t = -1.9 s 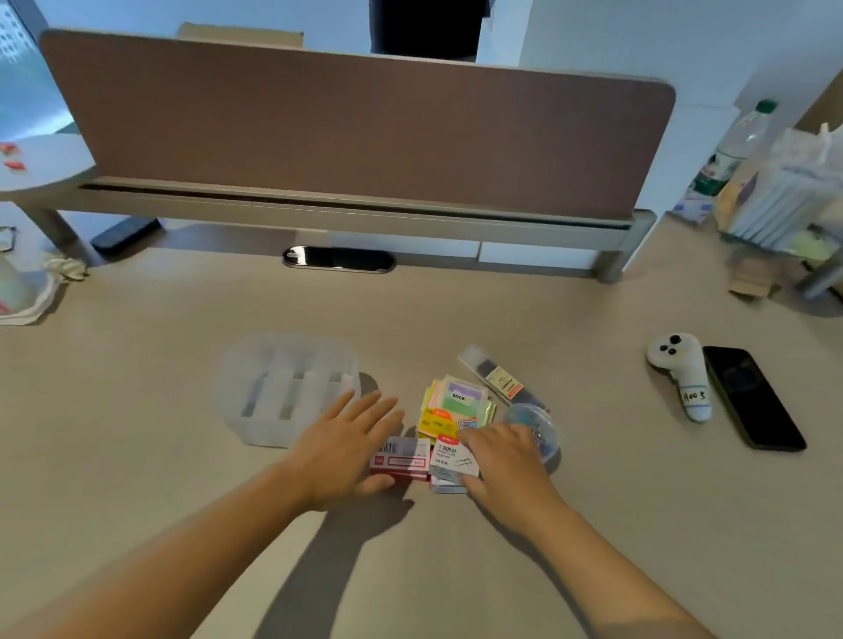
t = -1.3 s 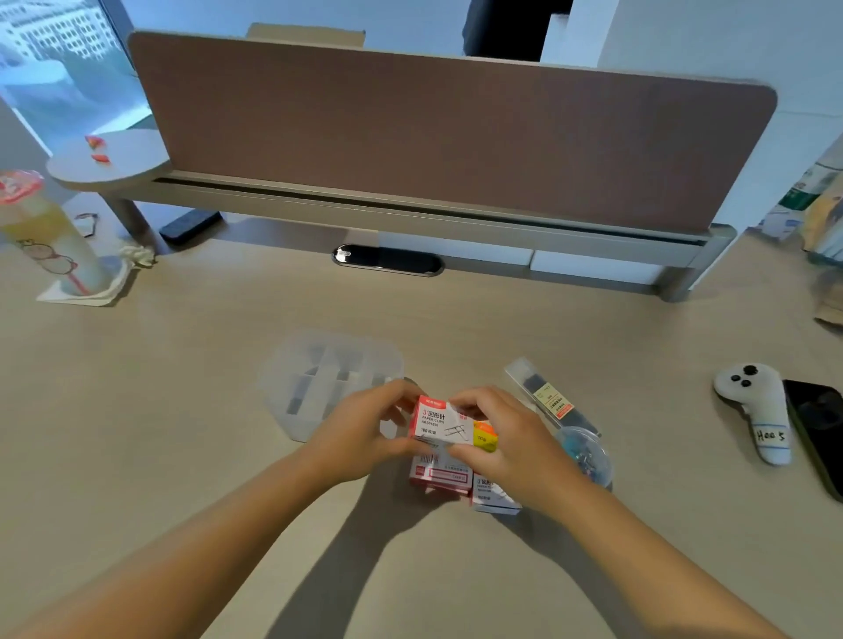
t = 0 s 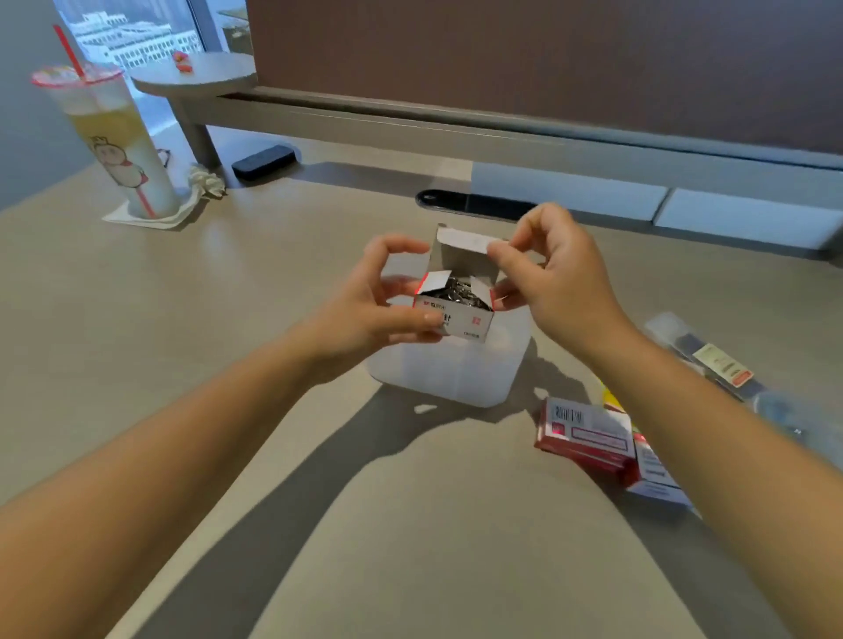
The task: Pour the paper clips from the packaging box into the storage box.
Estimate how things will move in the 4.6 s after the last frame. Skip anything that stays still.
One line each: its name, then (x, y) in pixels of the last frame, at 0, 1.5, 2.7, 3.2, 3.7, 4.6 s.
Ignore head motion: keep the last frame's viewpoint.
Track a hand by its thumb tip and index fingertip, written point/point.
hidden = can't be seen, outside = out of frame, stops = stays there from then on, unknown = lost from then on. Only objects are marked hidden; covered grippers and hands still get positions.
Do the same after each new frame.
small red and white paper clip box: (456, 306) (368, 285) (384, 290) (379, 292) (378, 301) (373, 300)
bunch of metal paper clips: (460, 291) (382, 268) (395, 282) (389, 285) (385, 295) (383, 300)
left hand: (441, 314)/(436, 249) (363, 277)/(376, 243) (391, 283)/(386, 255) (387, 289)/(370, 258) (382, 298)/(373, 268) (367, 297)/(364, 267)
right hand: (488, 230)/(511, 238) (385, 264)/(379, 236) (389, 286)/(392, 255) (390, 293)/(382, 261) (387, 296)/(382, 266) (386, 315)/(369, 258)

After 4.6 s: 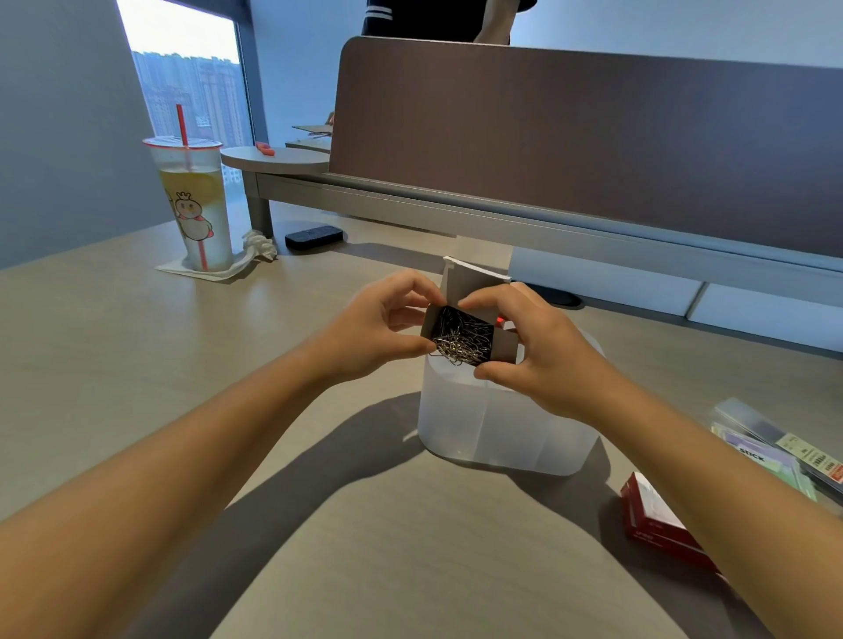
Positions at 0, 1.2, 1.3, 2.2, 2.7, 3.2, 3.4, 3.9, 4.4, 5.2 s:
small red and white paper clip box: (465, 332) (465, 331) (466, 331) (465, 331) (459, 332) (460, 317) (450, 325) (253, 404) (282, 381) (295, 372)
single metal paper clip: hidden hidden hidden hidden (326, 460) (326, 460) (326, 460) (326, 460) (319, 462) (414, 369)
bunch of metal paper clips: (462, 341) (464, 345) (464, 346) (458, 436) stops
left hand: (440, 341)/(449, 304) (438, 342)/(447, 305) (437, 341)/(445, 308) (437, 337)/(441, 310) (423, 331)/(431, 317) (450, 344)/(450, 289) (446, 342)/(439, 293) (261, 412)/(243, 363) (281, 392)/(264, 337) (343, 491)/(328, 413)
right hand: (460, 361)/(449, 300) (466, 364)/(448, 298) (473, 364)/(451, 300) (480, 361)/(448, 303) (482, 361)/(448, 311) (469, 338)/(473, 268) (457, 325)/(453, 263) (328, 450)/(319, 416) (318, 446)/(319, 444) (420, 361)/(418, 362)

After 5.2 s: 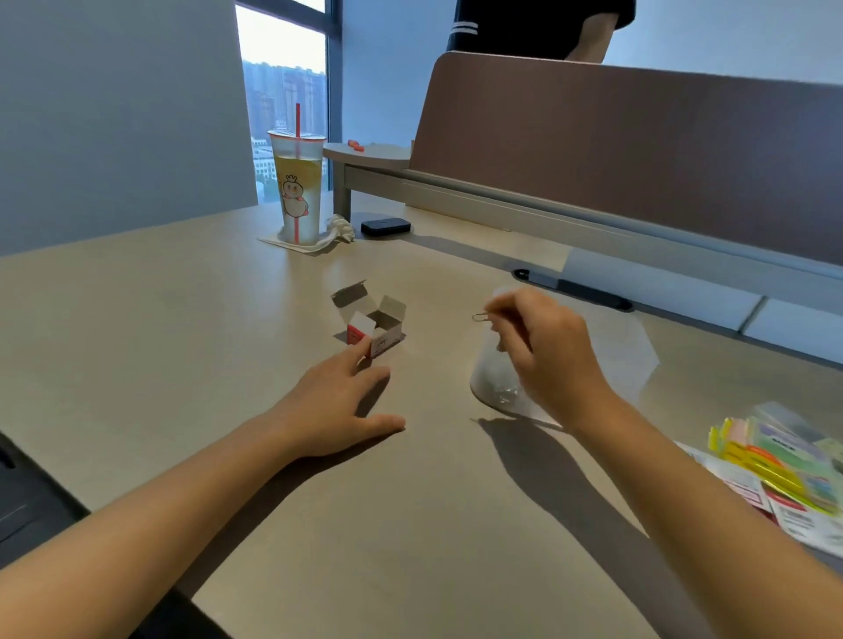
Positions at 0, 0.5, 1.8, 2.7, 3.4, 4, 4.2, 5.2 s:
small red and white paper clip box: hidden hidden (820, 544) (565, 395) (518, 298) (523, 260) (529, 266) (538, 277)
bunch of metal paper clips: hidden hidden hidden hidden (523, 290) (530, 253) (535, 264) (540, 277)
left hand: (409, 416)/(398, 358) (451, 445)/(439, 377) (637, 530)/(627, 456) (543, 399)/(559, 358) (504, 299)/(504, 249) (512, 263)/(526, 228) (516, 269)/(534, 234) (524, 291)/(537, 252)
right hand: (488, 311)/(484, 315) (523, 312)/(511, 297) (794, 555)/(807, 501) (566, 392)/(577, 383) (554, 225)/(569, 233) (539, 220)/(539, 225) (538, 231)/(542, 229) (544, 276)/(553, 248)

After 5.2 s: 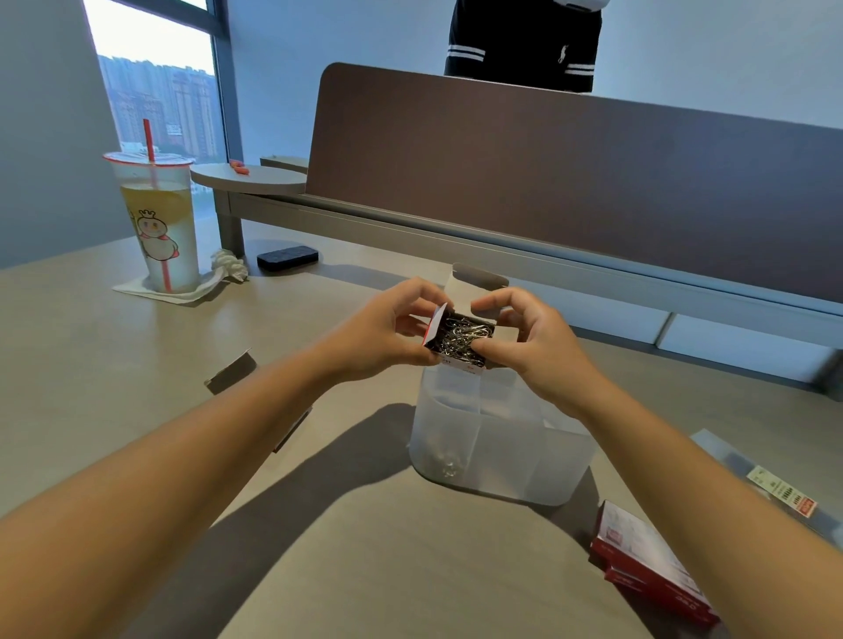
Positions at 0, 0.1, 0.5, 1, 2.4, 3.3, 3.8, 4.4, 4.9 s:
small red and white paper clip box: (460, 337) (460, 338) (465, 350) (462, 355) (463, 360) (463, 357) (458, 356) (461, 354) (459, 348)
bunch of metal paper clips: (462, 337) (463, 338) (464, 351) (460, 360) (457, 374) (457, 373) (453, 373) (452, 383) (445, 454)
left hand: (446, 353)/(456, 309) (446, 354)/(456, 310) (447, 362)/(451, 323) (441, 367)/(449, 330) (435, 359)/(443, 335) (432, 356)/(444, 332) (433, 360)/(442, 331) (432, 351)/(442, 333) (430, 345)/(440, 326)
right hand: (466, 333)/(473, 304) (467, 336)/(474, 307) (466, 350)/(471, 318) (468, 356)/(466, 324) (461, 386)/(450, 325) (470, 387)/(450, 313) (460, 387)/(446, 313) (466, 390)/(450, 312) (469, 383)/(450, 303)

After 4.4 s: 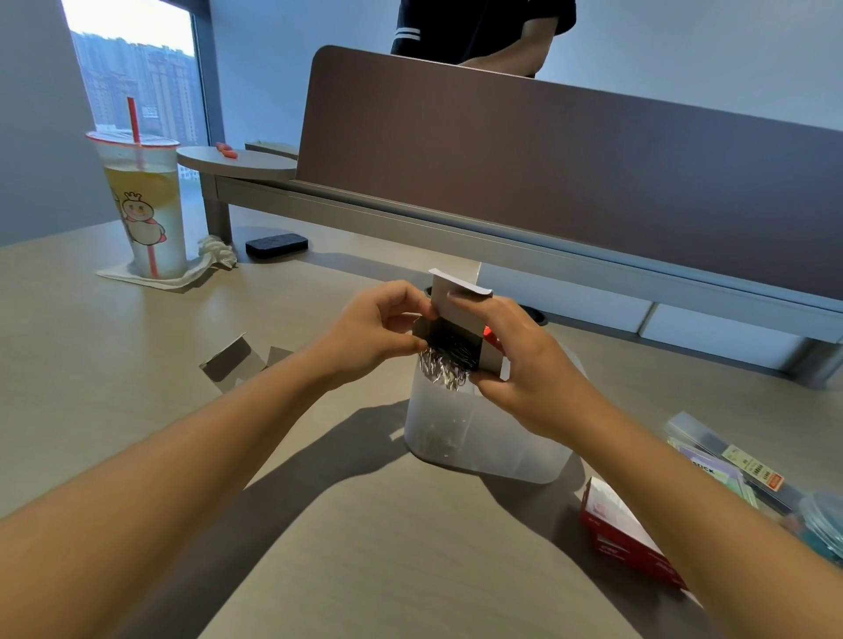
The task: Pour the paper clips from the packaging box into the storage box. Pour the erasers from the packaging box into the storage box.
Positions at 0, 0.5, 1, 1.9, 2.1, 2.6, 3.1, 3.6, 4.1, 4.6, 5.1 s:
small red and white paper clip box: (457, 336) (455, 329) (453, 332) (359, 373) (303, 429) (291, 383) (267, 376) stops
flat red and white staple box sleeve: (619, 522) (619, 522) (619, 522) (619, 522) (619, 522) (619, 522) (617, 513) (589, 531) (578, 528) (572, 532) (560, 557)
cardboard inner tray of staple box: hidden hidden hidden hidden hidden hidden hidden hidden hidden (521, 546) (493, 561)
bunch of metal paper clips: (447, 366) (440, 433) stops
left hand: (427, 336)/(438, 317) (425, 330)/(436, 310) (424, 339)/(432, 320) (372, 403)/(337, 325) (305, 467)/(264, 399) (295, 420)/(248, 360) (550, 575)/(535, 495) (581, 562)/(571, 478) (585, 571)/(588, 527) (554, 566)/(566, 494) (519, 584)/(538, 526)
right hand: (460, 372)/(446, 297) (463, 365)/(446, 288) (466, 370)/(439, 293) (434, 443)/(424, 383) (390, 540)/(374, 470) (384, 546)/(370, 475) (615, 542)/(623, 485) (622, 580)/(651, 544) (622, 560)/(661, 549) (609, 563)/(653, 539) (553, 603)/(556, 518)

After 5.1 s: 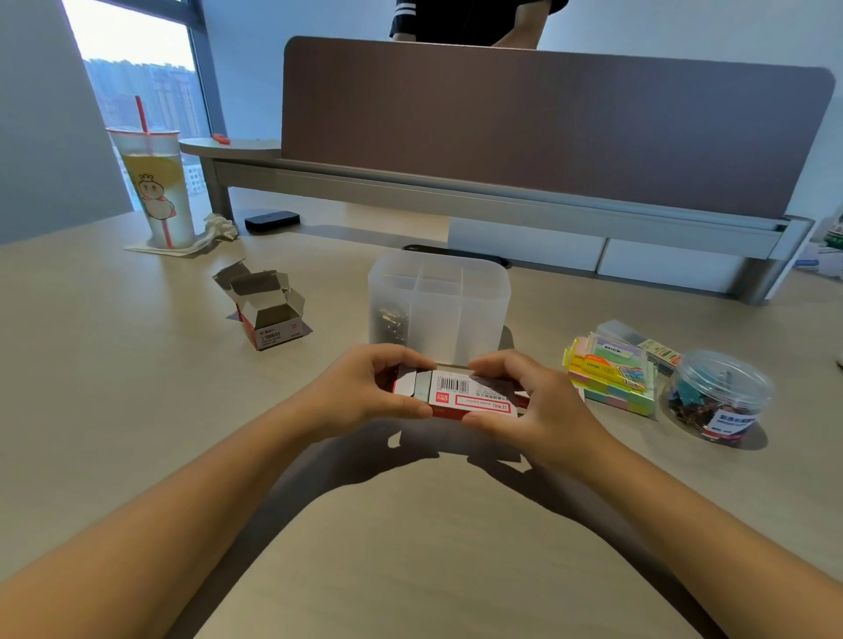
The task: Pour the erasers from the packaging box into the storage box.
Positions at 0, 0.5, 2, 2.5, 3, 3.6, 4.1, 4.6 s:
flat red and white staple box sleeve: (472, 395) (442, 387) (411, 417) stops
cardboard inner tray of staple box: (412, 387) (352, 379) (419, 246) (426, 269) (430, 271) (431, 267) stops
left hand: (433, 404)/(443, 361) (357, 389)/(364, 356) (423, 243)/(421, 215) (428, 270)/(431, 222) (429, 260)/(428, 241) (426, 240)/(430, 236) (429, 247)/(430, 237) (426, 230)/(432, 223)
right hand: (455, 412)/(459, 358) (423, 403)/(426, 358) (432, 250)/(432, 231) (434, 275)/(432, 254) (446, 270)/(439, 263) (451, 263)/(441, 262) stops

